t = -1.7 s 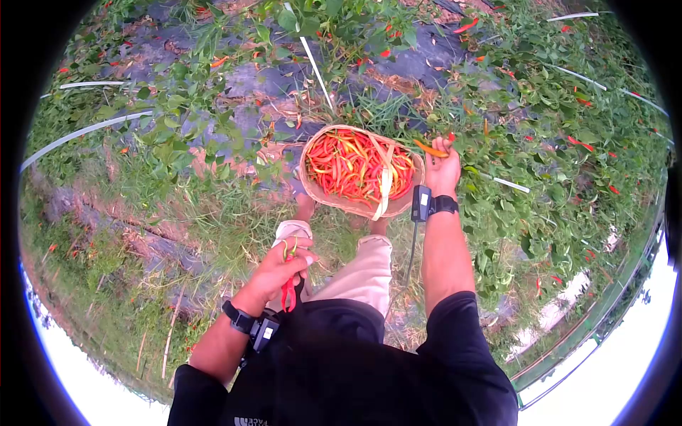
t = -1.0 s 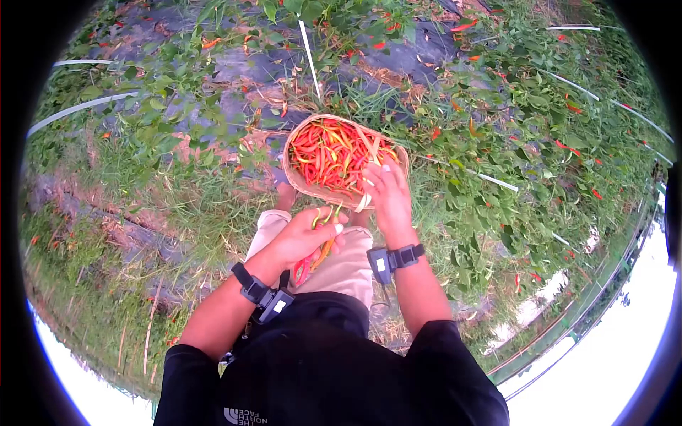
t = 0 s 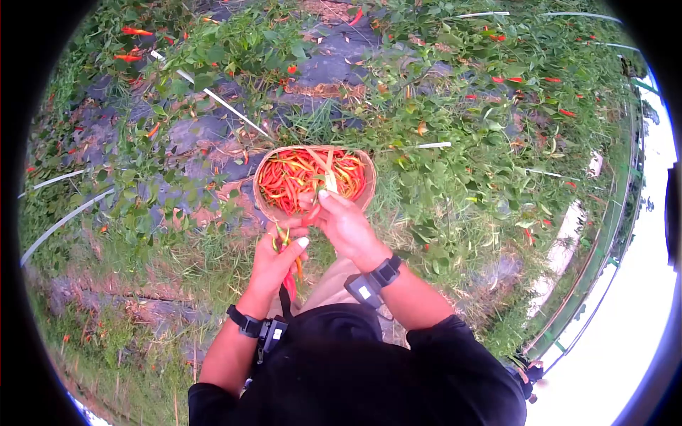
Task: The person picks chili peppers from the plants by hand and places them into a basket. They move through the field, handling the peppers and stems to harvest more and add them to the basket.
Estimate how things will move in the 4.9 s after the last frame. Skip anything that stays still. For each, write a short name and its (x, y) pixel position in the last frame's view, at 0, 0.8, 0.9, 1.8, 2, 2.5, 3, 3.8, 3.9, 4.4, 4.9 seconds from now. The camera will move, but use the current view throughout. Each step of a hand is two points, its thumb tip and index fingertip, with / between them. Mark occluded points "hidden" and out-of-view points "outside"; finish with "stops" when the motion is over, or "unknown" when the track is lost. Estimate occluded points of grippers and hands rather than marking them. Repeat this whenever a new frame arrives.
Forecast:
bunch of red chili peppers: (290, 277) (325, 262) (326, 258) (315, 275) (294, 241) hidden hidden hidden hidden hidden hidden
small red chili pepper: (313, 212) (345, 255) (347, 254) hidden hidden hidden hidden hidden hidden hidden hidden
yellow-green chili pepper: hidden hidden hidden hidden hidden hidden hidden (397, 126) (364, 147) (324, 285) (400, 282)
left hand: (302, 236)/(298, 220) (336, 265)/(328, 258) (338, 262)/(329, 260) (332, 258)/(330, 256) (307, 220)/(303, 212) (320, 187)/(320, 176) (408, 130)/(411, 116) (410, 133)/(393, 139) (391, 153)/(372, 156) (338, 284)/(343, 280) (407, 281)/(404, 280)
right hand: (326, 190)/(310, 192) (361, 228)/(355, 230) (366, 234)/(360, 235) (380, 221)/(375, 225) (400, 246)/(402, 246) (467, 103)/(465, 100) (438, 149)/(434, 143) (451, 129)/(450, 120) (465, 125)/(464, 113) (351, 277)/(354, 271) (439, 253)/(439, 256)

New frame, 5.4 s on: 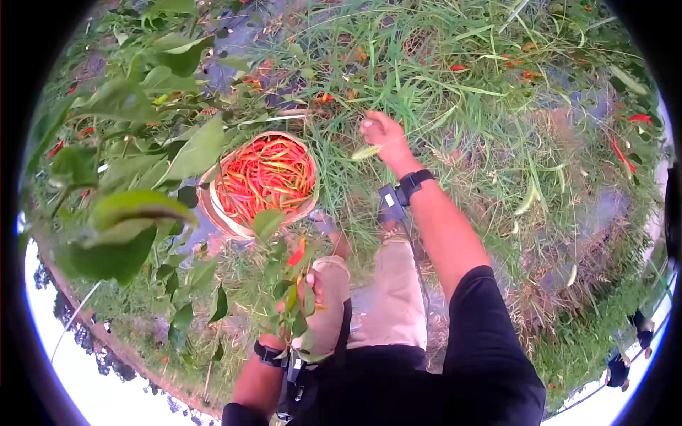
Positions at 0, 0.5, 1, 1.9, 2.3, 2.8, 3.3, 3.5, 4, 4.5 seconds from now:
yellow-green chili pepper: (267, 291) (290, 256) (314, 224) (299, 228) (269, 282) hidden hidden hidden hidden hidden
slender yellow-orange chili pepper: (331, 156) (336, 121) (327, 237) (287, 254) (287, 262) (286, 269) hidden hidden hidden hidden
green pepper leaves: hidden hidden (341, 191) (365, 146) hidden hidden hidden hidden hidden hidden
curved red chili pepper: hidden hidden hidden hidden (327, 97) (336, 147) hidden hidden hidden hidden
left hand: (307, 274)/(317, 275) (313, 271)/(318, 273) (325, 218)/(323, 217) (308, 230)/(312, 229) (276, 286)/(281, 281) (290, 251)/(297, 247) (257, 227)/(255, 217) (265, 275)/(269, 264) (236, 335)/(243, 318) unknown
right hand: (364, 121)/(365, 109) (347, 95)/(346, 97) (333, 205)/(331, 211) (368, 137)/(369, 141) (332, 112)/(330, 100) (346, 157)/(345, 145) (289, 235)/(297, 211) (342, 268)/(344, 247) (464, 342)/(464, 329) (635, 120)/(622, 96)

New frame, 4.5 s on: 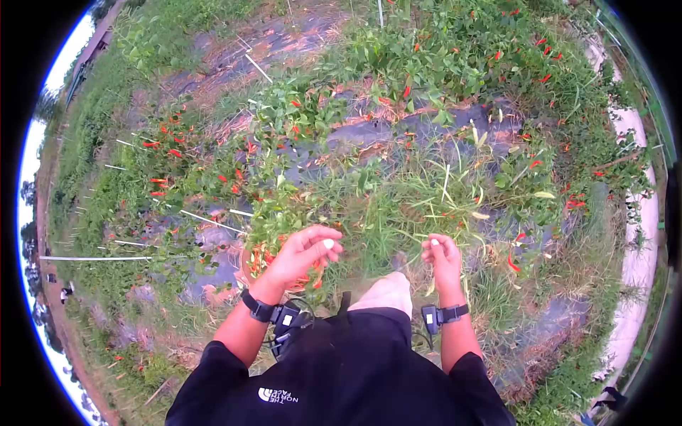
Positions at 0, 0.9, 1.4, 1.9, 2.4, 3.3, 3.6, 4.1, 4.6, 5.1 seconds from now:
long curved red chili pepper: (295, 134) (297, 130) hidden hidden hidden (366, 105) (344, 101) (345, 90) (351, 85) (372, 68)
red chili pepper: hidden (399, 79) (409, 77) (419, 75) (423, 67) hidden hidden hidden hidden hidden
orange-red chili pepper: hidden hidden hidden hidden hidden hidden hidden hidden (422, 79) (412, 45)
left hand: (330, 241)/(338, 233) (281, 114)/(293, 118) (272, 140)/(273, 153) (282, 117)/(274, 129) (379, 97)/(378, 91) (369, 95)/(368, 100) (365, 86)/(364, 91) (336, 74)/(347, 79) (351, 71)/(359, 77) (366, 51)/(372, 56)
right hand: (435, 240)/(431, 234) (446, 127)/(441, 125) (408, 85)/(411, 88) (419, 71)/(409, 74) (421, 65)/(411, 70) (435, 36)/(431, 37) (427, 66)/(424, 63) (403, 63)/(405, 67) (420, 66)/(418, 65) (397, 31)/(393, 31)

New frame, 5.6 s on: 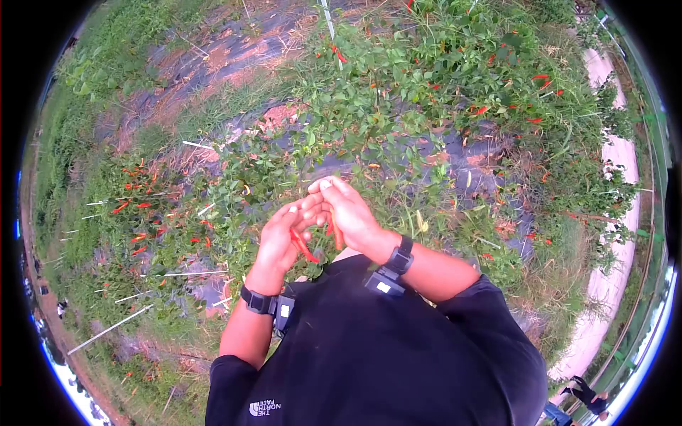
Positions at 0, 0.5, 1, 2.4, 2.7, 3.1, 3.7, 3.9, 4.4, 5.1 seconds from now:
woven basket of chili peppers: (250, 304) (250, 304) (250, 304) (250, 304) (250, 304) (250, 304) (260, 310) (263, 315) (264, 295) (284, 314)
long curved red chili pepper: (304, 247) (329, 254) (300, 257) (269, 352) (223, 366) hidden hidden hidden hidden hidden
orange-red chili pepper: (337, 231) (323, 245) (292, 247) hidden hidden hidden hidden hidden hidden hidden
red chili pepper: (339, 54) (339, 54) (337, 62) (257, 309) hidden hidden hidden hidden hidden hidden
left hand: (296, 205)/(307, 197) (314, 211)/(328, 210) (288, 207)/(306, 214) (256, 319)/(270, 317) (202, 354)/(200, 345) (222, 325)/(227, 323) (251, 335)/(252, 332) (252, 339)/(251, 335) (244, 306)/(244, 307) (280, 318)/(279, 319)
right hand: (326, 179)/(312, 188) (317, 207)/(321, 209) (318, 72)/(332, 63) (252, 276)/(254, 285) (257, 315)/(261, 321) (320, 335)/(320, 338) (357, 368)/(356, 366) (365, 386)/(364, 385) (356, 397)/(356, 396) (355, 404)/(356, 403)

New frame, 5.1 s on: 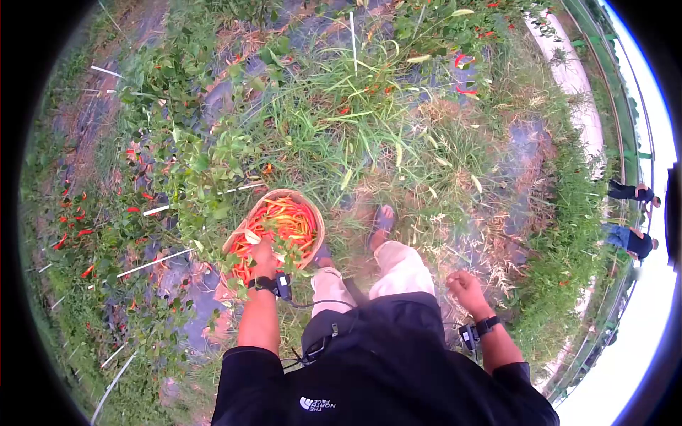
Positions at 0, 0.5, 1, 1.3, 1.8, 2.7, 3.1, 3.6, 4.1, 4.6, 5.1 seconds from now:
woven basket of chili peppers: (275, 236) (333, 169) (341, 159) stops
long red chili pepper: (466, 92) (466, 92) (466, 92) (470, 101) (501, 112) hidden hidden (512, 159) (494, 163) (472, 168) (432, 162)
left hand: (269, 234)/(269, 238) (324, 175)/(322, 170) (356, 165)/(349, 162) (398, 148)/(388, 142) (464, 73)/(458, 68) (478, 64)/(470, 70) (487, 75)/(473, 75) (495, 149)/(479, 126) (454, 148)/(452, 149) (361, 162)/(340, 156) (406, 171)/(393, 162)
right hand: (451, 279)/(450, 278) (490, 215)/(487, 214) (478, 96)/(474, 89) (483, 87)/(476, 81) (501, 92)/(494, 89) (517, 85)/(517, 84) (517, 88)/(518, 86) (490, 136)/(490, 136) (505, 133)/(508, 137) (448, 151)/(444, 160) (431, 166)/(431, 172)

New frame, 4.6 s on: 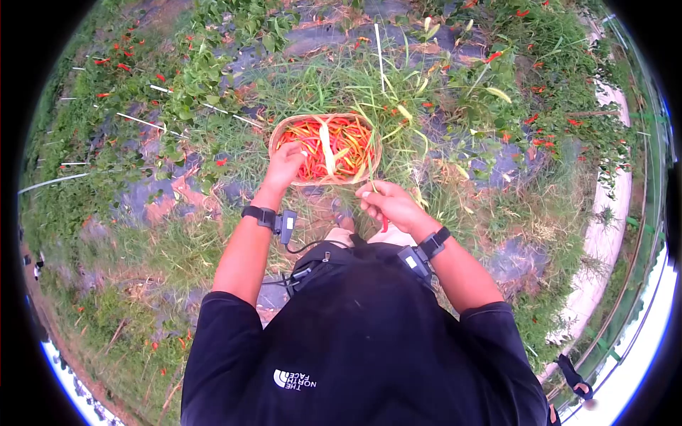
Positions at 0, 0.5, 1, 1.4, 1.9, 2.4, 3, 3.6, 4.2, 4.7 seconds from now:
long red chili pepper: (385, 220) (364, 194) hidden hidden hidden hidden hidden hidden hidden hidden
thin orange chili pepper: hidden hidden hidden hidden (399, 106) (414, 156) (350, 175) hidden hidden hidden
red chili pepper: hidden hidden hidden hidden hidden (379, 97) (335, 205) hidden hidden hidden
small red chili pepper: hidden hidden hidden (355, 111) (355, 111) (355, 111) (355, 111) (355, 111) (384, 121) (400, 180)
left hand: (300, 149)/(292, 136) (325, 181)/(323, 167) (330, 131)/(331, 128) (380, 107)/(381, 103) (393, 110)/(391, 109) (372, 92)/(375, 93) (350, 164)/(352, 166) (305, 148)/(295, 139) (336, 167)/(332, 160) (406, 164)/(400, 154)
right hand: (366, 187)/(360, 193) (357, 195)/(355, 200) (423, 127)/(420, 125) (399, 111)/(398, 106) (401, 108)/(399, 110) (412, 133)/(410, 135) (354, 138)/(349, 137) (367, 115)/(367, 110) (389, 107)/(386, 110) (410, 153)/(405, 156)

